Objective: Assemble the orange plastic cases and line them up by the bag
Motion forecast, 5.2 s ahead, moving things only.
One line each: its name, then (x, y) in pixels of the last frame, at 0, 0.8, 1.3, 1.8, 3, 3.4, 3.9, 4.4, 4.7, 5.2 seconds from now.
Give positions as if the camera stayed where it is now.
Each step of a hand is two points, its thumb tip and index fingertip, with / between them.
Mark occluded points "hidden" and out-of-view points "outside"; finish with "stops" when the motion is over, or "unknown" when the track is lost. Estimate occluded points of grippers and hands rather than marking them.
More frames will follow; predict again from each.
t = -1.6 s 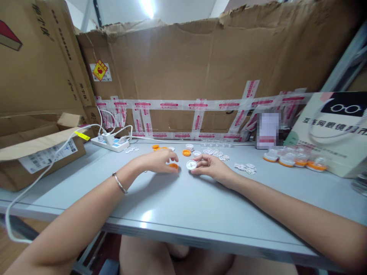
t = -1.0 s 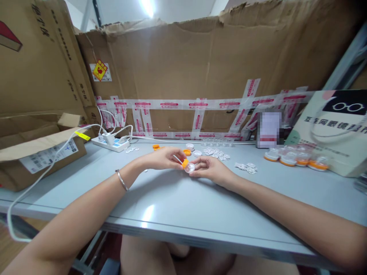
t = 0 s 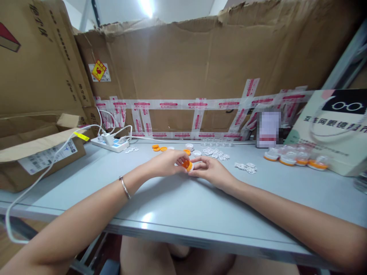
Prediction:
white lens basket holder: hidden hidden hidden hidden hidden hidden (207, 138) (194, 147) (188, 147) (190, 148)
left hand: (186, 171)/(189, 166) (191, 165)/(187, 166) (191, 170)/(190, 164) (188, 169)/(191, 164) (188, 175)/(188, 170) (190, 175)/(189, 170) (200, 160)/(199, 152) (195, 151)/(195, 153) (190, 147)/(187, 150) (194, 151)/(190, 153)
right hand: (189, 174)/(190, 164) (190, 166)/(187, 168) (190, 168)/(187, 166) (191, 169)/(187, 163) (235, 159)/(238, 159) (236, 166)/(236, 163) (214, 140)/(217, 139) (195, 158)/(197, 155) (214, 145)/(216, 146) (214, 156)/(215, 159)

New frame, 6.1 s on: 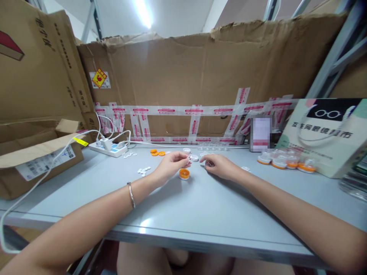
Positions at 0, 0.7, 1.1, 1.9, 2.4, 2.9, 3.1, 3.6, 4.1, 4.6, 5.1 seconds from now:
right hand: (206, 167)/(200, 164) (199, 160)/(196, 155) (195, 160)/(193, 156) (195, 163)/(193, 159) (193, 167)/(194, 162) (194, 166)/(199, 163) (194, 165)/(197, 161) (193, 160)/(194, 159) (196, 160)/(196, 156) (217, 159)/(218, 159) (218, 165)/(218, 164)

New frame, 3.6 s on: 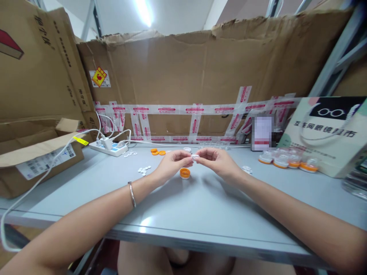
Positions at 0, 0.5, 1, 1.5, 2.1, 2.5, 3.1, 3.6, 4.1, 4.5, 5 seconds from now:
white lens basket holder: (194, 157) (192, 157) (187, 154) (188, 157) (194, 156) (195, 156) (195, 158) (195, 158) (195, 158) (195, 159) (198, 161)
left hand: (196, 159)/(194, 158) (193, 157)/(190, 156) (188, 156)/(186, 154) (191, 159)/(189, 158) (192, 160)/(191, 156) (192, 160)/(190, 158) (192, 161)/(193, 161) (192, 162)/(192, 164) (192, 162)/(193, 163) (193, 163)/(192, 163) (193, 166)/(193, 164)
right hand: (194, 159)/(195, 158) (197, 159)/(196, 154) (217, 158)/(218, 158) (219, 164)/(219, 163) (202, 158)/(198, 151) (199, 157)/(195, 152) (199, 162)/(196, 155) (198, 162)/(196, 156) (199, 160)/(196, 155) (198, 162)/(196, 156) (198, 166)/(201, 157)

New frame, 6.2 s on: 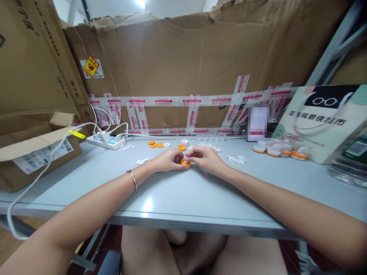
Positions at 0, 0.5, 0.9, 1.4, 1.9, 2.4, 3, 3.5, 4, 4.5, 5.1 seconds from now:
orange plastic case ring: (185, 163) (185, 163) (186, 163) (184, 161) (184, 154) (193, 152) (192, 150) (192, 149) (193, 156) (195, 140) (192, 143)
white lens basket holder: (186, 157) (186, 156) (186, 157) (185, 155) (185, 149) (194, 148) (193, 146) (194, 143) (195, 140) (197, 136) (195, 138)
clear plastic case cover: hidden hidden hidden hidden (197, 127) (196, 134) (193, 141) (193, 142) (193, 149) (198, 134) (196, 135)
left hand: (189, 168)/(183, 163) (190, 169)/(184, 163) (191, 168)/(184, 162) (189, 167)/(187, 160) (188, 158)/(187, 155) (199, 155)/(198, 153) (198, 154)/(198, 150) (197, 152)/(197, 150) (197, 161)/(197, 158) (197, 144)/(195, 138) (198, 146)/(200, 144)
right hand: (187, 160)/(186, 159) (186, 160)/(185, 160) (209, 132)/(207, 129) (200, 135)/(198, 130) (195, 131)/(194, 126) (199, 133)/(200, 131) (194, 142)/(194, 140) (193, 143)/(195, 143) (192, 151)/(194, 152) (201, 132)/(200, 131) (196, 138)/(198, 135)

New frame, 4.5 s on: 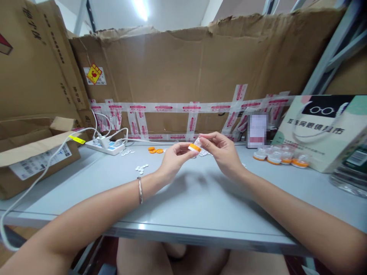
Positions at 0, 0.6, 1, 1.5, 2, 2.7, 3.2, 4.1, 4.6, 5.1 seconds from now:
orange plastic case ring: (195, 148) (192, 151) (198, 160) (197, 159) (193, 156) (188, 155) (211, 146) hidden hidden hidden
round white case base: (193, 151) (192, 154) (197, 165) (197, 162) (193, 160) (187, 158) hidden hidden hidden hidden
white lens basket holder: (197, 144) (195, 146) (198, 153) (197, 152) (195, 150) (191, 150) hidden hidden hidden hidden
clear plastic case cover: (198, 141) (196, 143) (198, 150) (197, 150) (196, 148) (191, 148) (214, 141) hidden hidden hidden
left hand: (198, 152)/(196, 145) (198, 154)/(200, 151) (195, 159)/(201, 160) (197, 158)/(201, 157) (198, 157)/(200, 155) (197, 160)/(187, 154) (198, 166)/(189, 152) (143, 137)/(145, 138) (132, 151)/(134, 150) (181, 164)/(184, 167)
right hand: (201, 140)/(200, 138) (196, 146)/(198, 143) (203, 150)/(200, 145) (199, 148)/(200, 144) (194, 150)/(203, 149) (193, 148)/(195, 147) (211, 145)/(210, 140) (251, 149)/(254, 149) (240, 136)/(241, 133) unknown

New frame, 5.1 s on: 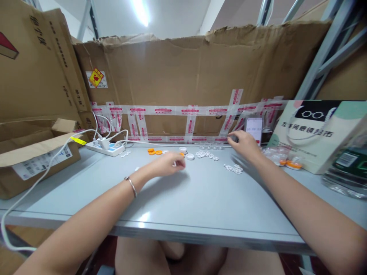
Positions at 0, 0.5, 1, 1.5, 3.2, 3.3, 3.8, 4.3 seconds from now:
small white gear: (175, 163) (188, 180) (188, 180) (188, 180) hidden hidden hidden hidden
orange plastic disc: (151, 150) (152, 151) (153, 152) (189, 175) (185, 174) stops
left hand: (180, 165)/(183, 168) (163, 149)/(164, 148) (152, 154)/(153, 155) (186, 177)/(187, 178) unknown

